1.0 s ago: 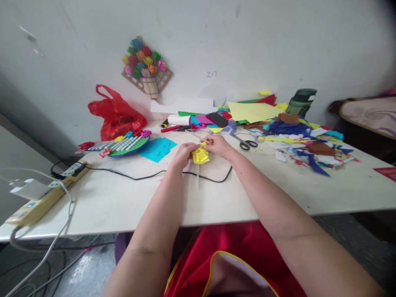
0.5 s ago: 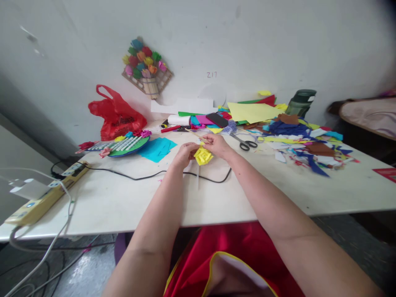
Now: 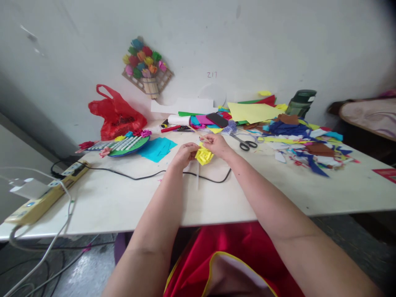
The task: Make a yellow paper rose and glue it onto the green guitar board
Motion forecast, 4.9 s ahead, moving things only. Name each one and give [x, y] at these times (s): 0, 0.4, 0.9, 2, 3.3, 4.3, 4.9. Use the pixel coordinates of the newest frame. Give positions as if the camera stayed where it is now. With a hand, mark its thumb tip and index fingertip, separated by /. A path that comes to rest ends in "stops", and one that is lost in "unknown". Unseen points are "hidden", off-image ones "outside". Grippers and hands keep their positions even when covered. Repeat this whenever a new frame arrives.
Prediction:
yellow paper rose: [204, 155] [202, 155] [197, 152] [194, 156] stops
thin wooden stick: [198, 134] [198, 132] [201, 130] [198, 144] stops
left hand: [200, 149]/[198, 149] [201, 148]/[199, 149] [193, 144]/[191, 145] [196, 149]/[195, 148] [194, 145]/[199, 145] [197, 148]/[197, 148] [198, 148]/[198, 149]
right hand: [204, 145]/[199, 140] [204, 145]/[199, 140] [204, 134]/[202, 140] [202, 146]/[197, 146] [202, 147]/[195, 145] [202, 148]/[196, 146] [199, 146]/[202, 153]

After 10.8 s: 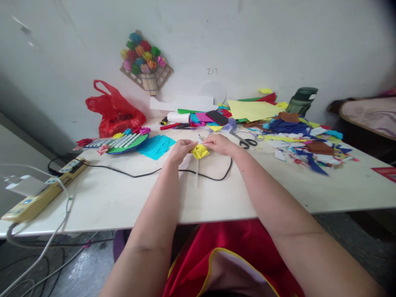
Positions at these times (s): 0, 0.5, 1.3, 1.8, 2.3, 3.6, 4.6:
yellow paper rose: [200, 152] [201, 150] [201, 146] [201, 145] [202, 146] [200, 142] [199, 147]
left hand: [201, 143]/[195, 149] [199, 141]/[196, 147] [201, 149]/[198, 139] [202, 147]/[197, 136] [203, 148]/[201, 138] [202, 145]/[197, 132] [196, 138]/[196, 144]

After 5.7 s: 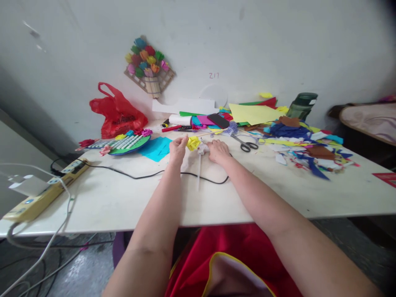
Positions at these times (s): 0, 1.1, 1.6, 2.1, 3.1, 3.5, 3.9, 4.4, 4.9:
thin wooden stick: [204, 136] [203, 136] [204, 137] [203, 138] [199, 136] [199, 134] [202, 133] [200, 129] [199, 127]
white hot glue gun: [205, 148] [223, 132] [221, 133] [222, 133] [218, 134] [216, 136] [215, 138] [217, 138] [209, 146]
left hand: [188, 136]/[189, 141] [189, 136]/[190, 143] [193, 137]/[194, 143] [192, 136]/[194, 143] [188, 135]/[190, 143] [187, 135]/[189, 142] [186, 135]/[188, 142] [179, 134]/[181, 140] [178, 132]/[180, 140]
right hand: [211, 152]/[207, 145] [220, 143]/[223, 143] [217, 144]/[221, 143] [218, 145]/[220, 144] [213, 143]/[214, 138] unknown

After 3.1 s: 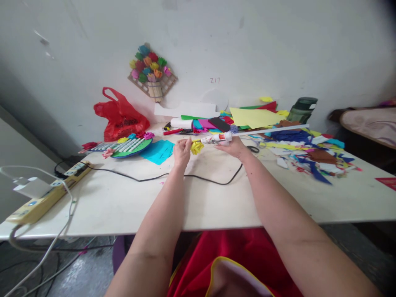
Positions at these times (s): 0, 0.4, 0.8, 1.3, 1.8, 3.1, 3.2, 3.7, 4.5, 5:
yellow paper rose: [197, 148] [195, 147] [194, 147] [188, 145] [188, 144] [198, 152] [199, 152] [200, 151] [198, 149] [197, 148]
thin wooden stick: [200, 139] [200, 137] [204, 137] [201, 133] [201, 131] [207, 145] [208, 145] [208, 145] [208, 144] [212, 145]
white hot glue gun: [219, 138] [218, 140] [216, 142] [218, 141] [210, 150] stops
left hand: [190, 139]/[192, 146] [189, 139]/[191, 145] [188, 139]/[189, 145] [181, 138]/[183, 143] [180, 136]/[182, 144] [195, 141]/[194, 149] [195, 141]/[194, 149] [201, 152]/[198, 146] [199, 150]/[197, 143] [198, 149]/[195, 143]

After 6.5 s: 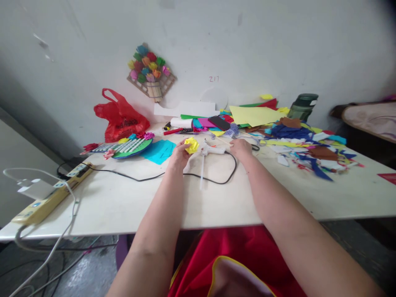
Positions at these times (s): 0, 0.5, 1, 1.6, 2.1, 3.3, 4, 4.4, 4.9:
yellow paper rose: [191, 146] [192, 146] [198, 146] [204, 147] [206, 148] [209, 143] [211, 141] [209, 142] [208, 144]
thin wooden stick: [224, 141] hidden hidden [247, 161] stops
left hand: [191, 145]/[188, 139] [191, 144]/[188, 140] [197, 146]/[194, 140] [203, 147]/[201, 142] [197, 143]/[199, 141] [200, 142]/[200, 140] [197, 136]/[203, 141] [192, 137]/[200, 144] [191, 138]/[201, 142]
right hand: [231, 148]/[229, 146] [229, 146]/[228, 145] [206, 141]/[206, 142] [205, 149]/[204, 141] [207, 148]/[206, 140] [214, 141]/[210, 137] [212, 136]/[209, 138] [212, 141]/[210, 135] [208, 144]/[208, 138]

